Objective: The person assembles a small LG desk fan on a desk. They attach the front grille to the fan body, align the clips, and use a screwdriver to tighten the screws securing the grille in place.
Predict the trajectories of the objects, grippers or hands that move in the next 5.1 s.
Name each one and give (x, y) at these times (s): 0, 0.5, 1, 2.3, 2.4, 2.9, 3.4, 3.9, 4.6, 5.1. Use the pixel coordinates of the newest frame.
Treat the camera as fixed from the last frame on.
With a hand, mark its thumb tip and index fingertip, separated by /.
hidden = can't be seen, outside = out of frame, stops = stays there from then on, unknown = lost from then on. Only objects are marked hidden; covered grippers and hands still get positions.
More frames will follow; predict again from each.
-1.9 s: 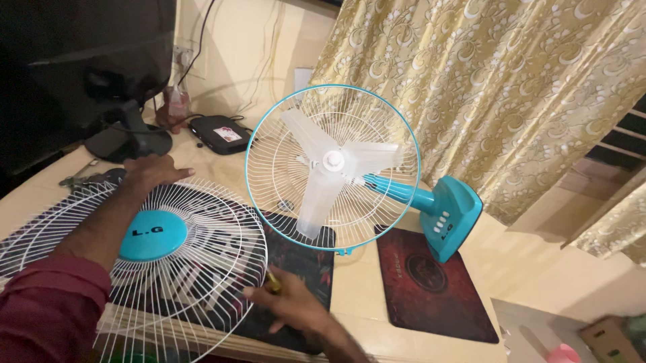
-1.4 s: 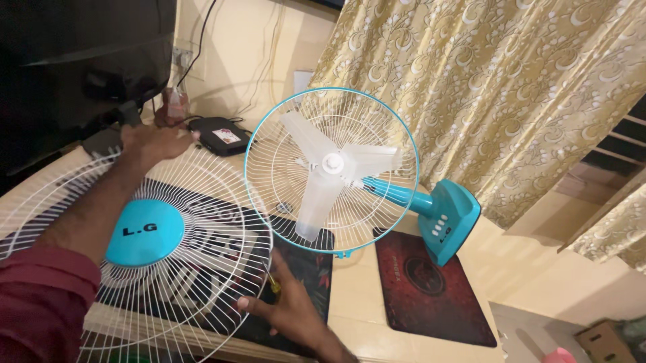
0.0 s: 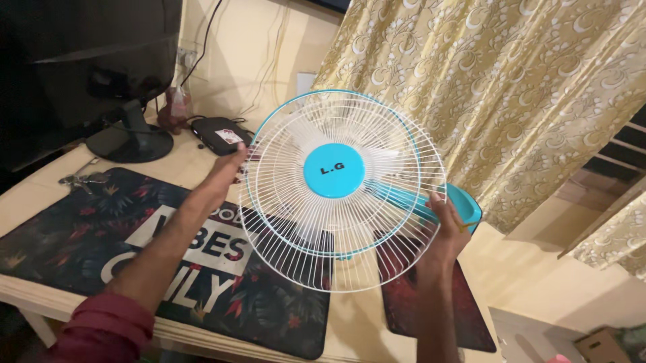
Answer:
white wire front grille with blue L.G cap: (335, 174) (341, 166) (340, 160) (328, 158) (328, 157) (332, 159) stops
small yellow screwdriver: (461, 226) (451, 226) (445, 215) (431, 198) (433, 197) (434, 197) (441, 201) (438, 205) (433, 207) (429, 205)
left hand: (243, 146)/(254, 154) (247, 140)/(264, 150) (238, 163)/(246, 166) (287, 173)/(258, 162) (290, 175)/(264, 162) (270, 203)/(267, 211) (270, 197)/(276, 204) (263, 188)/(267, 203) (271, 192)/(251, 197) (270, 190)/(261, 196)
right hand: (436, 197)/(433, 193) (432, 201)/(430, 192) (426, 195)/(428, 188) (410, 180)/(421, 172) (408, 182)/(420, 171) (423, 175)/(418, 187) (422, 177)/(419, 190) (428, 179)/(419, 191) (424, 183)/(424, 187) (421, 179)/(426, 180)

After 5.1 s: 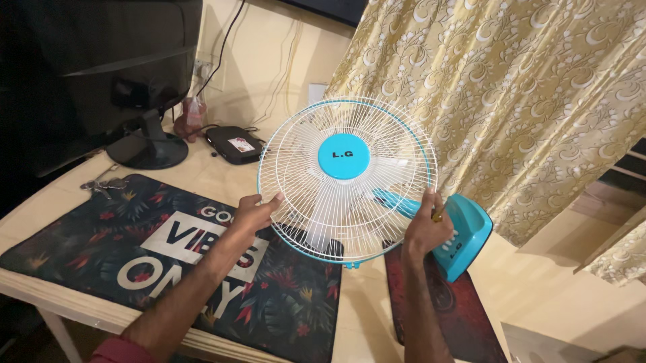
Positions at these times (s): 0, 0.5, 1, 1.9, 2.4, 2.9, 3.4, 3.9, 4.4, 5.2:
small yellow screwdriver: (439, 214) (439, 217) (434, 220) (419, 216) (423, 217) (426, 216) (429, 216) (438, 221) (443, 222) (448, 224)
left hand: (281, 195)/(272, 201) (281, 195)/(279, 202) (278, 197)/(273, 203) (275, 196)/(268, 202) (278, 198)/(275, 204) (279, 199)/(277, 199) (278, 196)/(270, 191) (280, 198)/(278, 192) (259, 176)/(251, 176) (284, 169)/(280, 162)
right hand: (431, 188)/(437, 189) (430, 192)/(433, 195) (426, 195)/(429, 197) (418, 197)/(419, 207) (419, 196)/(426, 195) (422, 198)/(427, 197) (420, 200)/(422, 203) (424, 204)/(427, 210) (426, 205)/(425, 212) (428, 206)/(426, 216)

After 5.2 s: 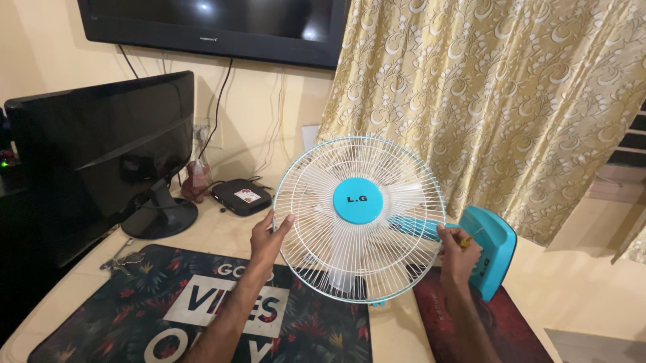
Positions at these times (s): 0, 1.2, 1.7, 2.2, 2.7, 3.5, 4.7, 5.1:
small yellow screwdriver: (466, 240) (455, 272) (423, 294) (423, 294) (418, 291) (418, 291) (415, 287) (415, 285)
left hand: (292, 217)/(288, 211) (285, 219)/(284, 248) (285, 221)/(282, 253) (322, 281)/(303, 251) (325, 295)/(273, 253) (324, 284)/(283, 249) (309, 279)/(313, 265) (312, 259)/(310, 257)
right hand: (441, 226)/(442, 236) (433, 265)/(426, 271) (397, 300)/(401, 291) (397, 295)/(401, 291) (385, 303)/(393, 290) (393, 292)/(395, 287) (387, 295)/(391, 273) (391, 291)/(394, 277)

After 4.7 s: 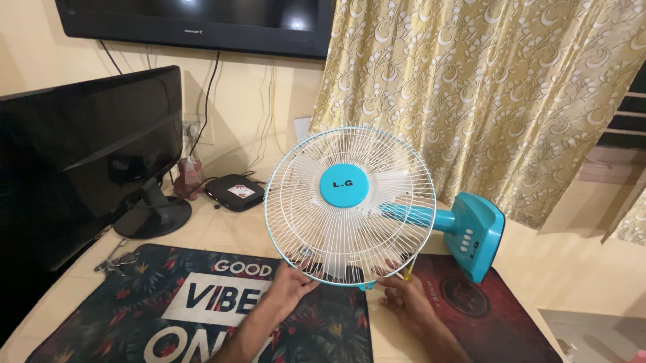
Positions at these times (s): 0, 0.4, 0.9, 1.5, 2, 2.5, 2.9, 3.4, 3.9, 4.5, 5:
small yellow screwdriver: (409, 273) (408, 271) (427, 267) (444, 242) (457, 234) (454, 223) (459, 220) (458, 223) (458, 213) (466, 212) (456, 199)
left hand: (304, 270)/(307, 256) (306, 250)/(304, 248) (303, 250)/(302, 247) (293, 244)/(301, 249) (292, 244)/(303, 248) (292, 243)/(303, 248) (292, 241)/(304, 247) (291, 241)/(301, 248) (285, 238)/(297, 247) stops
right hand: (381, 282)/(385, 261) (385, 278)/(388, 265) (409, 256)/(398, 259) (429, 236)/(416, 239) (435, 221)/(428, 226) (434, 219)/(425, 217) (434, 217)/(429, 206) (434, 222)/(439, 212) (436, 222)/(429, 209) (437, 202)/(429, 209) (429, 172)/(421, 179)

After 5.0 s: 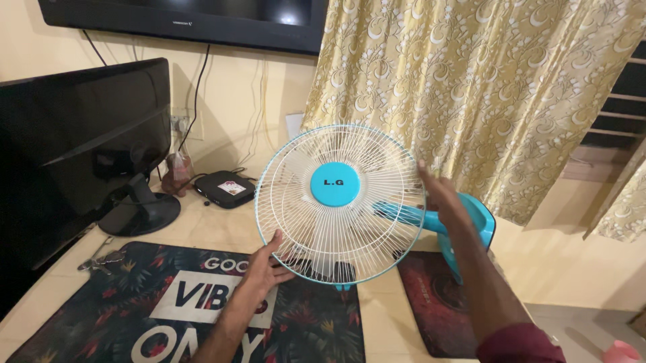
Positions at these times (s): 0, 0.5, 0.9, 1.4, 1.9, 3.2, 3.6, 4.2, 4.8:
small yellow screwdriver: (447, 194) (436, 180) (429, 183) (433, 184) (434, 199) (366, 294) (368, 293) stops
left hand: (277, 233)/(285, 242) (275, 232)/(277, 253) (269, 235)/(272, 252) (262, 241)/(270, 241) (280, 261)/(285, 258) (335, 291)/(339, 284) stops
right hand: (421, 167)/(412, 174) (415, 172)/(411, 177) (412, 172)/(418, 187) (414, 174)/(418, 181) (417, 183)/(441, 182) (369, 301)/(368, 296) (370, 297)/(371, 289) (369, 291)/(373, 286) (370, 294)/(371, 291)

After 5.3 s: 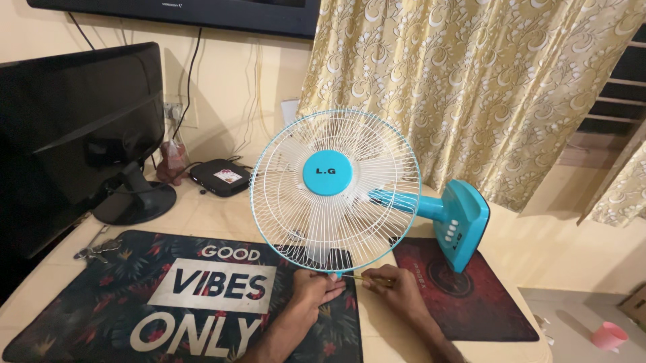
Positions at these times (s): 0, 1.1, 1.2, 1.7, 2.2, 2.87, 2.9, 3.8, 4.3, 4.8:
small yellow screwdriver: (367, 279) (369, 279) (368, 279) (367, 277) (437, 222) (424, 219) (423, 219) (363, 275) (365, 270) (362, 266)
left hand: (335, 277)/(337, 269) (336, 276)/(337, 271) (334, 276)/(336, 270) (330, 274)/(330, 267) (284, 229)/(283, 225) (287, 221)/(281, 214) (287, 221)/(280, 215) (333, 273)/(338, 228) (311, 253)/(330, 222) (310, 250)/(333, 222)
right hand: (366, 284)/(367, 276) (369, 284)/(372, 277) (369, 283)/(371, 277) (370, 280)/(371, 276) (423, 218)/(413, 218) (415, 208)/(405, 203) (415, 208)/(404, 204) (371, 283)/(372, 278) (369, 275)/(368, 269) (369, 271)/(369, 262)

